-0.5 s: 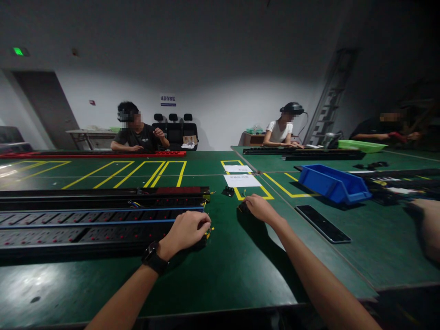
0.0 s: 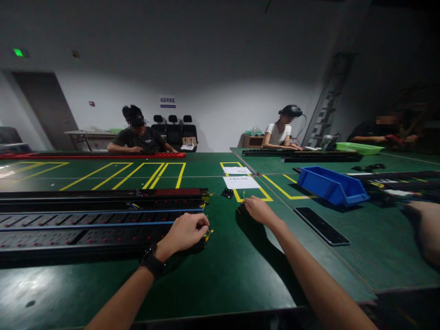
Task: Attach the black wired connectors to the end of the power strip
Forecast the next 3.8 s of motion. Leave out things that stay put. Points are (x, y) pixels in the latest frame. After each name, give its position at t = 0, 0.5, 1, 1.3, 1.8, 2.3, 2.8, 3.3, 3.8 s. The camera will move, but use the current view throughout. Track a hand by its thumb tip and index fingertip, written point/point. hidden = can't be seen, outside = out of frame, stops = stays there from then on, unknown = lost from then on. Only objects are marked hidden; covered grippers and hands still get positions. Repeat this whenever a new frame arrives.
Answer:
left hand: (206, 228)/(207, 229) (206, 228)/(208, 231) (207, 230)/(207, 232) (207, 228)/(206, 231) (207, 224)/(206, 229) (207, 223)/(205, 227) (207, 226)/(205, 231) (214, 235)/(203, 232) (212, 239)/(202, 231)

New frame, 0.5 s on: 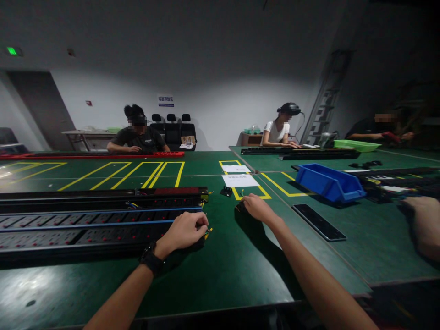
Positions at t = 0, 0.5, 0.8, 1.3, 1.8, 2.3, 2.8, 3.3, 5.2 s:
left hand: (205, 227)/(207, 229) (207, 228)/(207, 230) (206, 226)/(205, 229) (207, 222)/(205, 227) (206, 222)/(204, 226) (206, 224)/(204, 229) (213, 233)/(202, 230) (211, 237)/(202, 229) (207, 234)/(204, 234)

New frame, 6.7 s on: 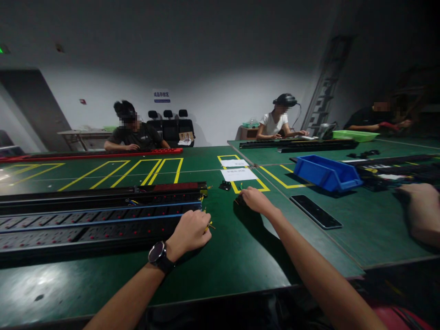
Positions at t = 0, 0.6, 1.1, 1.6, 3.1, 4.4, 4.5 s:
right hand: (243, 194)/(241, 196) (263, 192)/(259, 189) (259, 190)/(256, 188) (243, 205)/(245, 198) (256, 187)/(258, 192) (255, 190)/(251, 187) (255, 190)/(252, 190)

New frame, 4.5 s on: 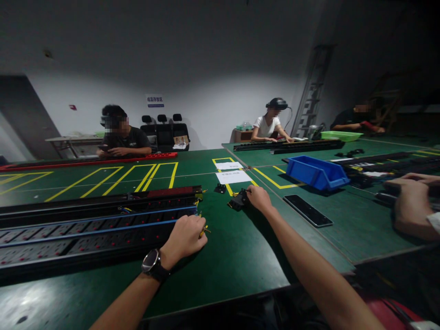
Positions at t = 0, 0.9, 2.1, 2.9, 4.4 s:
right hand: (249, 193)/(246, 192) (241, 195)/(242, 195) (248, 189)/(246, 193) (249, 190)/(248, 194) (232, 200)/(235, 207)

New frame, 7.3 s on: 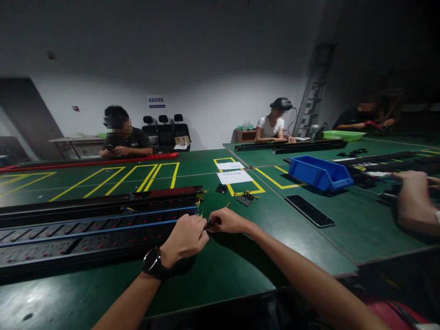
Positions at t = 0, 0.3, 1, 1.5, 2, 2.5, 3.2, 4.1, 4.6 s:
left hand: (205, 231)/(202, 234) (203, 220)/(199, 229) (191, 212)/(188, 224) (193, 213)/(190, 226) (193, 214)/(190, 226) (193, 215)/(190, 227) (193, 215)/(190, 226) (198, 214)/(201, 217) (194, 211)/(199, 210)
right hand: (211, 232)/(211, 227) (216, 229)/(210, 226) (239, 205)/(235, 202) (238, 204)/(234, 202) (256, 190)/(253, 188) (234, 195)/(233, 198) (220, 200)/(215, 198) (206, 212)/(199, 208) (219, 199)/(217, 197)

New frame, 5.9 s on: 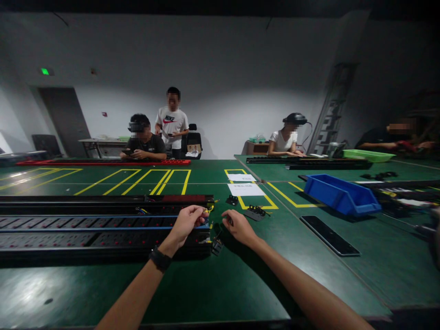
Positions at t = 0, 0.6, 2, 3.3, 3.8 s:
left hand: (205, 209)/(206, 211) (204, 206)/(204, 211) (209, 214)/(205, 215) (208, 220)/(208, 219) (211, 220)/(210, 221)

